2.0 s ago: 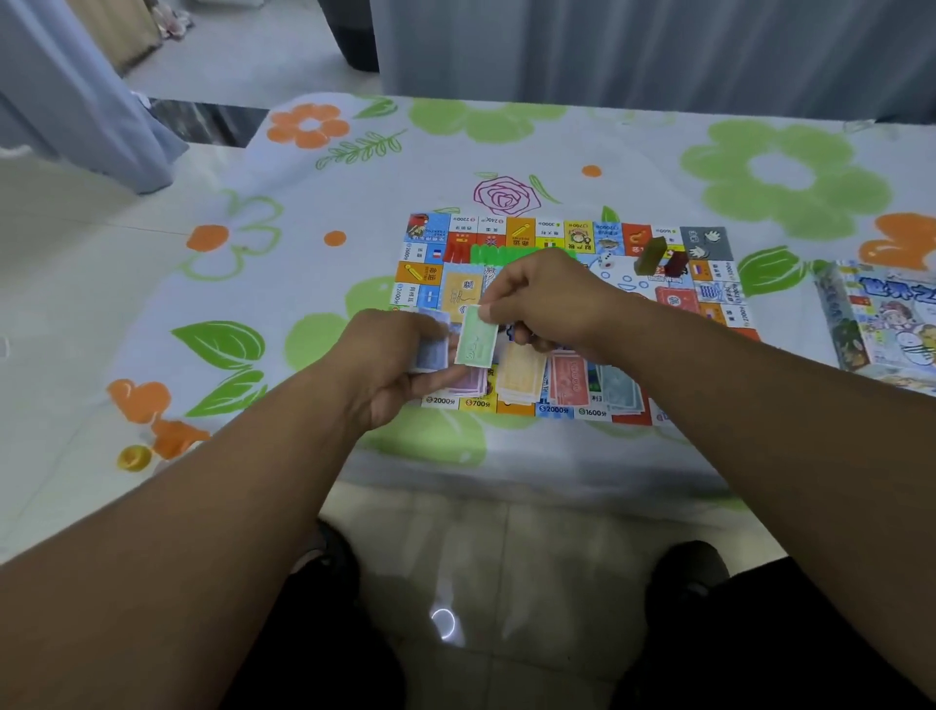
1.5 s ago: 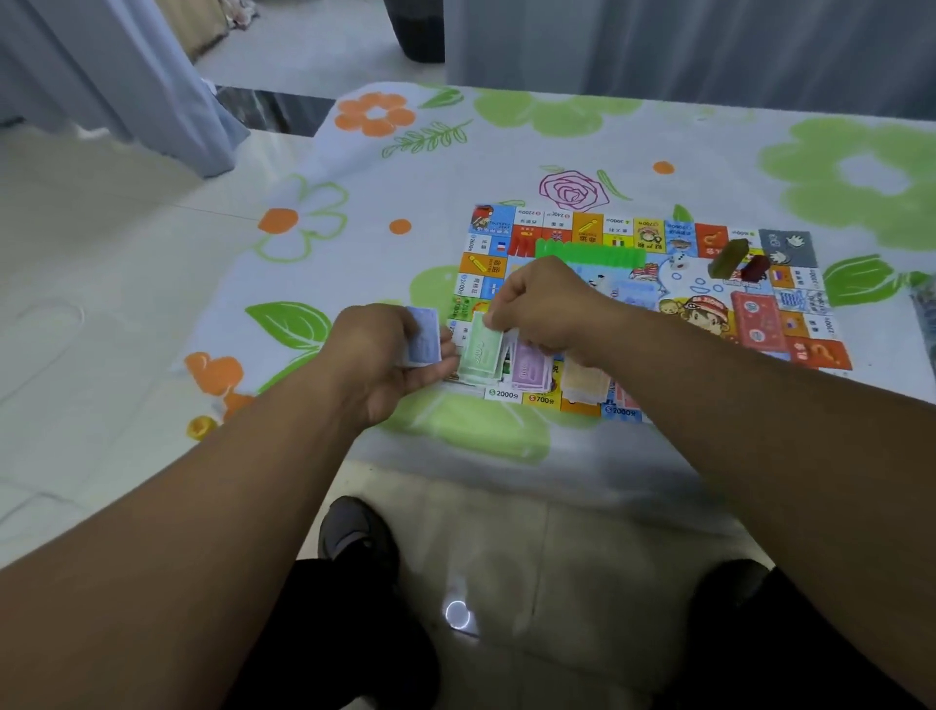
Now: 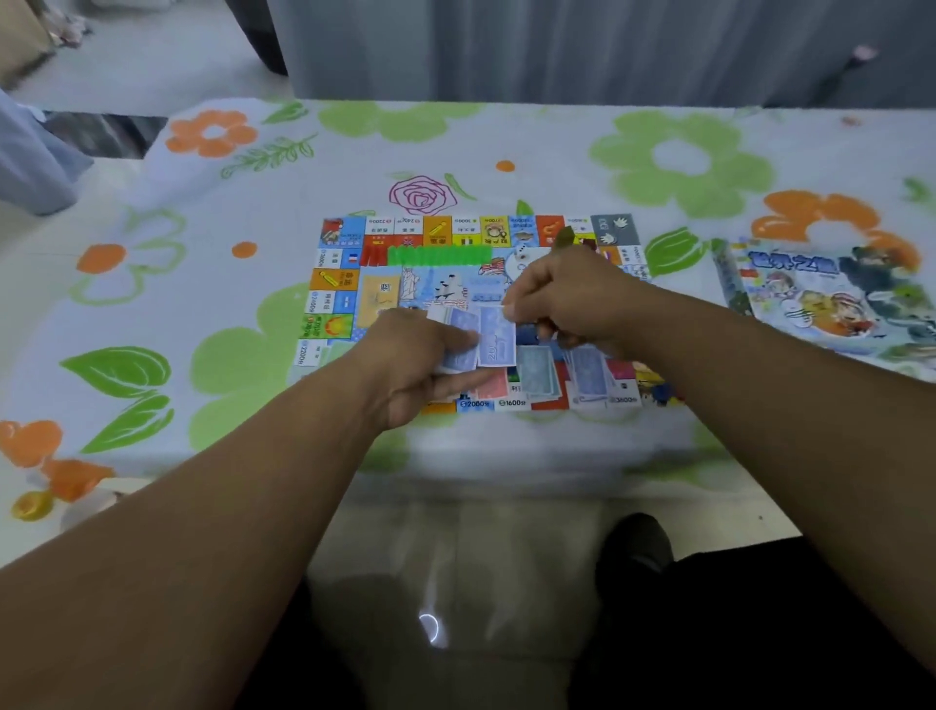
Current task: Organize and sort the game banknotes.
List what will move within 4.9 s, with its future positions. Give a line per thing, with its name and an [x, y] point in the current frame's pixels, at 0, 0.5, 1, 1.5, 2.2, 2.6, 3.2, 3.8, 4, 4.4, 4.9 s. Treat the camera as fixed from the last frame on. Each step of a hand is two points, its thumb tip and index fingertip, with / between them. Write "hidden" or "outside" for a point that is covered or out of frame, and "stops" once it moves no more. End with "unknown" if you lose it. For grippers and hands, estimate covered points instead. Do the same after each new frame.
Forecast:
stack of mixed game banknotes: [453, 337] [510, 346] [524, 348] [524, 353] [524, 354] [525, 351] [482, 344] [331, 335] [295, 345] [280, 359] [326, 349]
blue banknote: [497, 337] [593, 364] [596, 368] hidden hidden hidden hidden hidden hidden hidden hidden
blue banknote: [462, 337] [514, 346] [550, 349] [592, 357] [596, 372] hidden hidden hidden hidden hidden hidden
blue banknote: hidden hidden hidden [524, 352] [573, 347] [588, 378] stops
green banknote: hidden hidden hidden hidden [527, 353] [528, 350] [511, 345] [404, 350] [361, 358] [337, 361] [337, 361]
yellow banknote: hidden hidden hidden hidden hidden hidden hidden [330, 334] [292, 343] [276, 358] [354, 349]
left hand: [480, 344]/[473, 331] [517, 347]/[526, 338] [549, 356]/[547, 339] [524, 353]/[539, 347] [539, 347]/[545, 347] [523, 355]/[539, 347] [511, 347]/[514, 334] [322, 320]/[340, 313] [282, 333]/[308, 326] [266, 355]/[295, 344] [351, 355]/[359, 333]
right hand: [508, 316]/[512, 315] [603, 346]/[605, 339] [557, 326]/[569, 334] [601, 342]/[608, 339] [590, 325]/[594, 325] [597, 336]/[595, 326] [522, 319]/[526, 321] [418, 328]/[428, 330] [379, 338]/[388, 338] [362, 336]/[371, 335] [362, 323]/[367, 323]

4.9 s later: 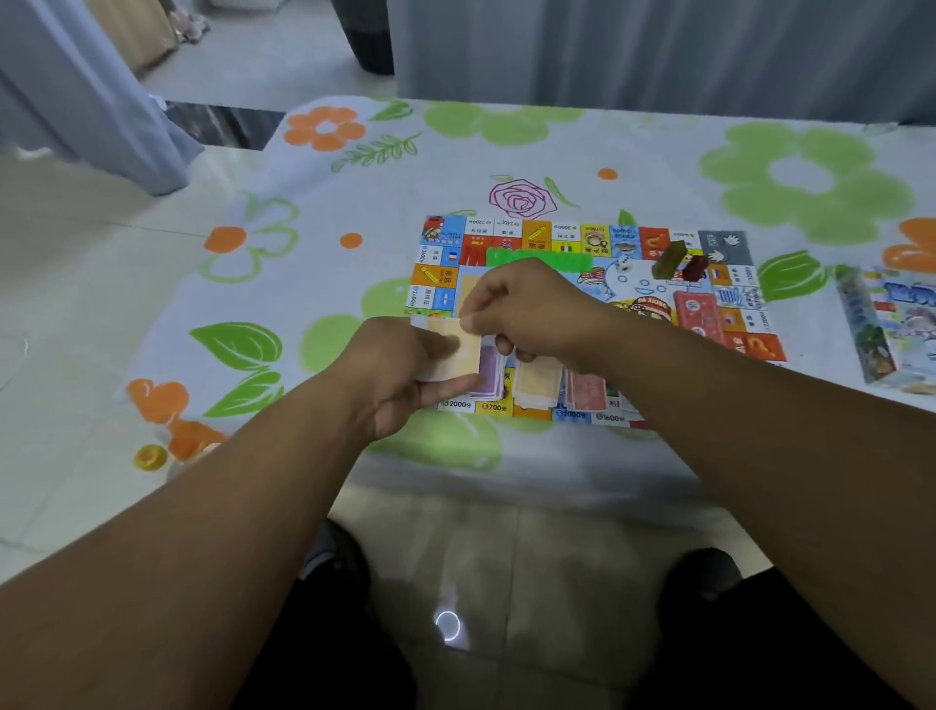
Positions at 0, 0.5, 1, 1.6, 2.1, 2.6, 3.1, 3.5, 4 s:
stack of mixed game banknotes: [431, 345] [465, 360] [473, 355] [479, 359] [497, 352] [524, 360] [541, 353] [559, 358] [575, 359]
yellow banknote: [461, 348] [538, 367] [541, 379] hidden hidden hidden hidden hidden hidden
yellow banknote: hidden [464, 359] [498, 359] [536, 374] [543, 386] stops
red banknote: hidden hidden hidden [479, 358] [528, 354] [579, 383] [582, 391] stops
teal banknote: hidden hidden hidden hidden hidden [524, 359] [569, 356] [626, 370] [638, 386]
teal banknote: hidden hidden hidden hidden hidden hidden hidden [551, 357] [571, 359]
left hand: [455, 353]/[463, 333] [473, 359]/[487, 354] [500, 372]/[510, 338] [474, 362]/[496, 350] [528, 358]/[531, 337] [522, 362]/[539, 353] [570, 366]/[569, 348] [576, 356]/[579, 355] [575, 368]/[588, 352]
right hand: [467, 323]/[471, 323] [544, 342]/[547, 343] [516, 326]/[528, 339] [547, 345]/[556, 345] [541, 332]/[547, 334] [597, 358]/[604, 356] [579, 327]/[590, 341] [631, 346]/[639, 351] [651, 351]/[653, 349]

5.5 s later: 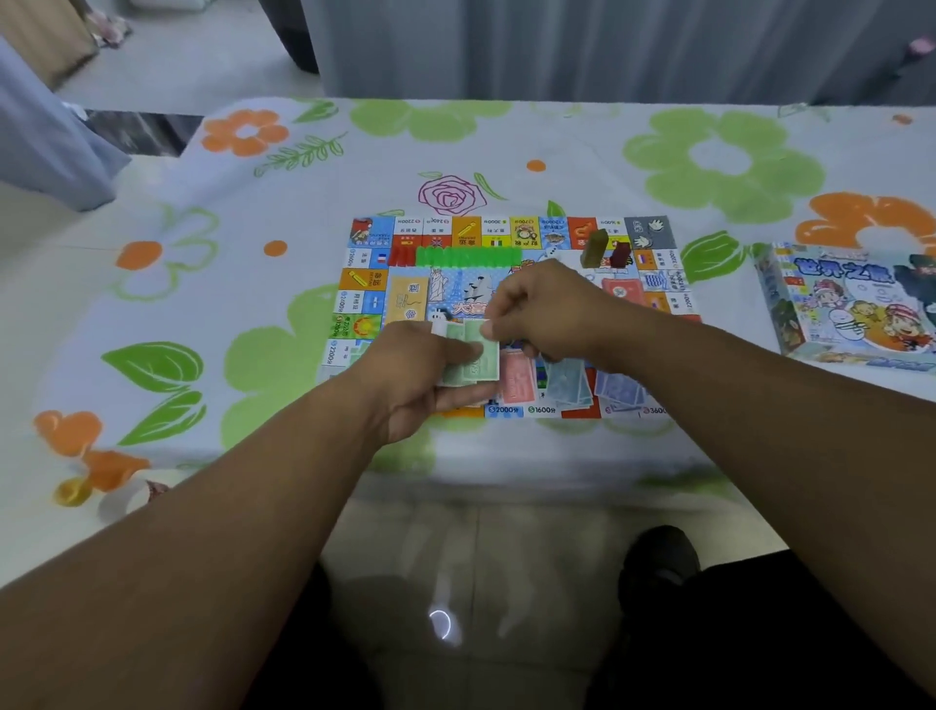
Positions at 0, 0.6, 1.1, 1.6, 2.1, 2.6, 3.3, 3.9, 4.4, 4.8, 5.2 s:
stack of mixed game banknotes: [452, 351] [330, 354] [305, 371] [306, 368] [305, 367] [345, 351] [463, 350] [484, 354] [446, 355] [458, 354] [469, 342]
green banknote: [481, 351] [408, 347] [364, 369] [365, 375] hidden hidden hidden hidden hidden hidden hidden
green banknote: hidden [332, 352] [308, 369] [338, 362] [365, 370] hidden hidden [363, 369] stops
teal banknote: hidden hidden hidden hidden [313, 365] [385, 350] [547, 359] [566, 378] stops
red banknote: hidden hidden hidden hidden hidden hidden [465, 348] [504, 355] [515, 365] [518, 381] [518, 381]
blue banknote: hidden hidden hidden hidden hidden hidden hidden hidden [447, 353] [465, 353] [505, 347]
left hand: [479, 356]/[482, 343] [319, 340]/[339, 332] [293, 367]/[321, 357] [329, 362]/[332, 355] [297, 369]/[317, 359] [378, 353]/[380, 337] [471, 348]/[480, 340] [503, 368]/[507, 342] [451, 345]/[462, 343] [458, 360]/[467, 346] [503, 352]/[496, 333]
right hand: [486, 329]/[495, 330] [418, 330]/[426, 331] [372, 341]/[387, 337] [347, 342]/[350, 341] [365, 343]/[380, 331] [390, 332]/[393, 332] [551, 333]/[553, 333] [536, 326]/[545, 331] [523, 344]/[527, 344] [518, 339]/[522, 337] [504, 325]/[513, 327]

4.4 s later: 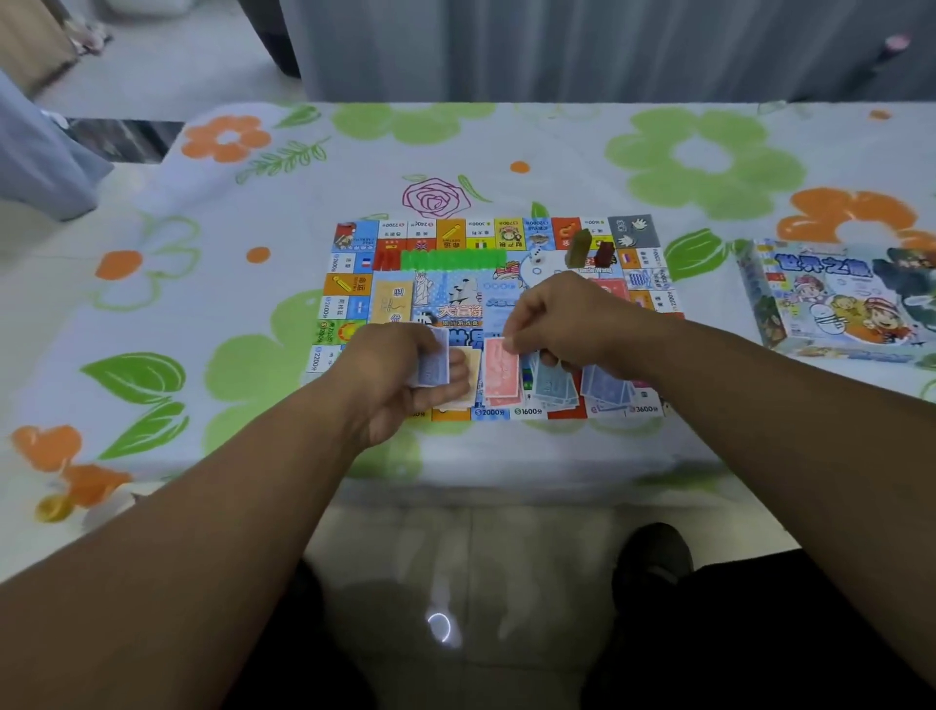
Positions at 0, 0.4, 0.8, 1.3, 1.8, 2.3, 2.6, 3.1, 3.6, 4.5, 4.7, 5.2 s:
stack of mixed game banknotes: [431, 359] [443, 358] [454, 345] [505, 358] [510, 355] [458, 347] [373, 338] [318, 340] [390, 346] [444, 352] [450, 353] [459, 358]
blue banknote: [433, 357] [451, 356] [491, 350] [597, 369] [604, 383] stops
red banknote: hidden hidden hidden [506, 356] [538, 358] [507, 346] [455, 352] [402, 357] [466, 360] [510, 380] stops
teal banknote: hidden hidden hidden hidden hidden [460, 346] [372, 337] [314, 339] [387, 345] [477, 356] [487, 352] [548, 367]
left hand: [436, 348]/[447, 347] [444, 364]/[453, 350] [488, 354]/[482, 336] [511, 352]/[520, 344] [531, 363]/[534, 346] [471, 339]/[476, 335] [382, 329]/[391, 328] [320, 324]/[336, 315] [389, 336]/[407, 329] [472, 363]/[477, 346] [471, 360]/[470, 344] [462, 365]/[474, 353]
right hand: [509, 346]/[513, 346] [504, 342]/[508, 339] [489, 327]/[498, 330] [597, 346]/[601, 345] [562, 325]/[569, 332] [519, 327]/[523, 327] [466, 331]/[471, 332] [409, 337]/[415, 332] [470, 338]/[475, 337] [481, 332]/[492, 335] [493, 333]/[503, 334] [553, 346]/[558, 345]

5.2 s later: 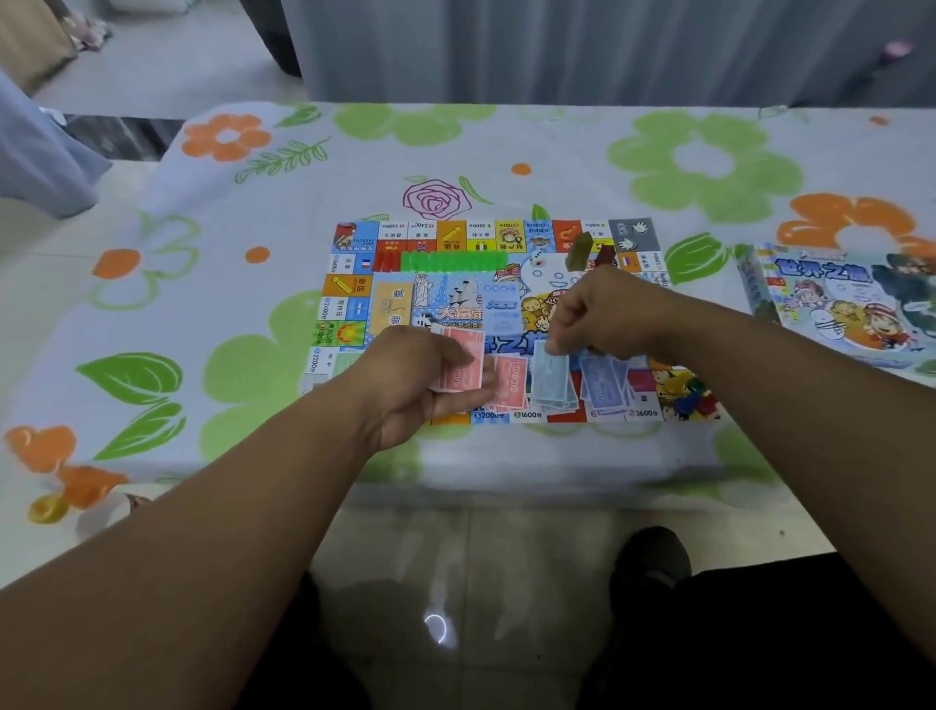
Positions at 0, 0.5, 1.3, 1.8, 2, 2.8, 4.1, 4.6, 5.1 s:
stack of mixed game banknotes: [461, 360] [462, 356] [442, 358] [438, 360] [429, 364] [464, 358] [487, 365] stops
red banknote: [464, 359] [491, 359] [506, 377] [508, 380] hidden hidden hidden hidden hidden
red banknote: hidden hidden [445, 357] [473, 356] [503, 368] [518, 383] stops
teal banknote: hidden hidden hidden hidden [431, 362] [496, 360] hidden hidden hidden
teal banknote: hidden hidden hidden hidden hidden hidden [487, 364] [509, 360] [548, 360]
left hand: [464, 367]/[475, 356] [486, 372]/[493, 348] [444, 368]/[463, 358] [463, 365]/[468, 351] [431, 359]/[452, 352] [490, 366]/[497, 349] [492, 358]/[507, 353] [507, 369]/[517, 345] [495, 359]/[508, 357]
right hand: [555, 349]/[560, 348] [509, 320]/[526, 337] [517, 352]/[519, 345] [487, 337]/[493, 338] [510, 348]/[520, 349] [499, 338]/[505, 335] [553, 340]/[562, 341] [545, 335]/[554, 341] [555, 341]/[562, 342]

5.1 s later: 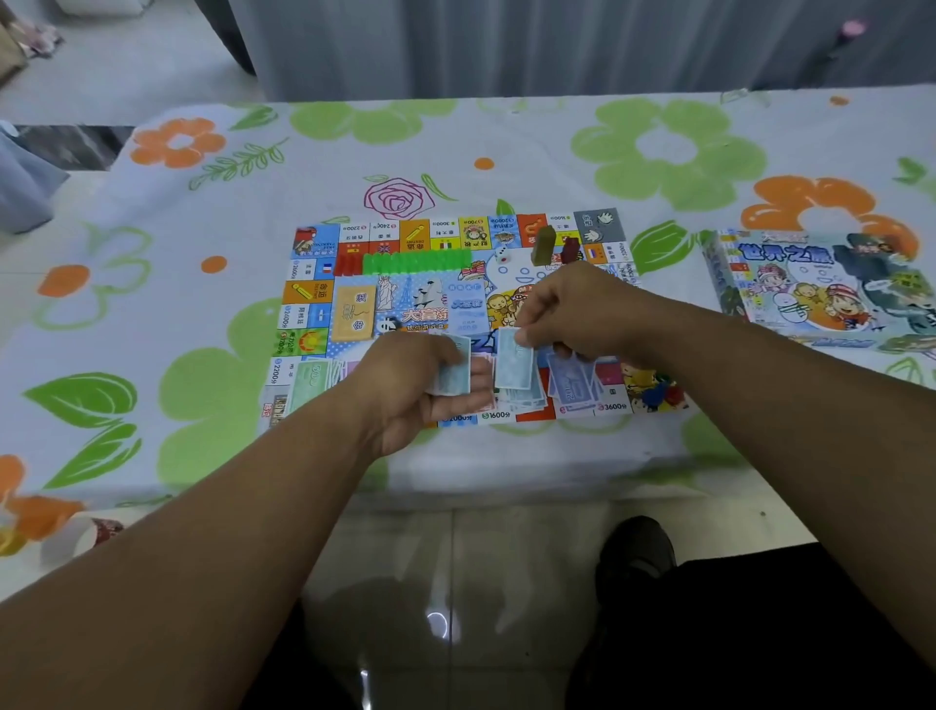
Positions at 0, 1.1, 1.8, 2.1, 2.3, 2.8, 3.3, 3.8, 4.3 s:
teal banknote: [453, 365] [514, 366] [521, 379] hidden hidden hidden hidden hidden hidden
teal banknote: hidden [450, 364] [484, 361] [513, 365] [518, 375] [517, 377] hidden hidden hidden
teal banknote: hidden hidden hidden [449, 365] [456, 364] [479, 360] [518, 370] [519, 375] hidden
teal banknote: hidden hidden hidden hidden hidden hidden [450, 364] [479, 361] [513, 364]
left hand: [458, 360]/[473, 357] [451, 360]/[468, 355] [480, 366]/[486, 348] [451, 362]/[468, 353] [450, 369]/[471, 358] [478, 370]/[486, 351] [446, 364]/[469, 357] [477, 369]/[487, 346] [450, 364]/[469, 356]
right hand: [520, 339]/[526, 339] [523, 343]/[528, 346] [486, 336]/[497, 341] [520, 343]/[528, 346] [523, 351]/[528, 352] [483, 332]/[498, 340] [523, 351]/[530, 355] [490, 328]/[504, 339] [522, 343]/[526, 346]

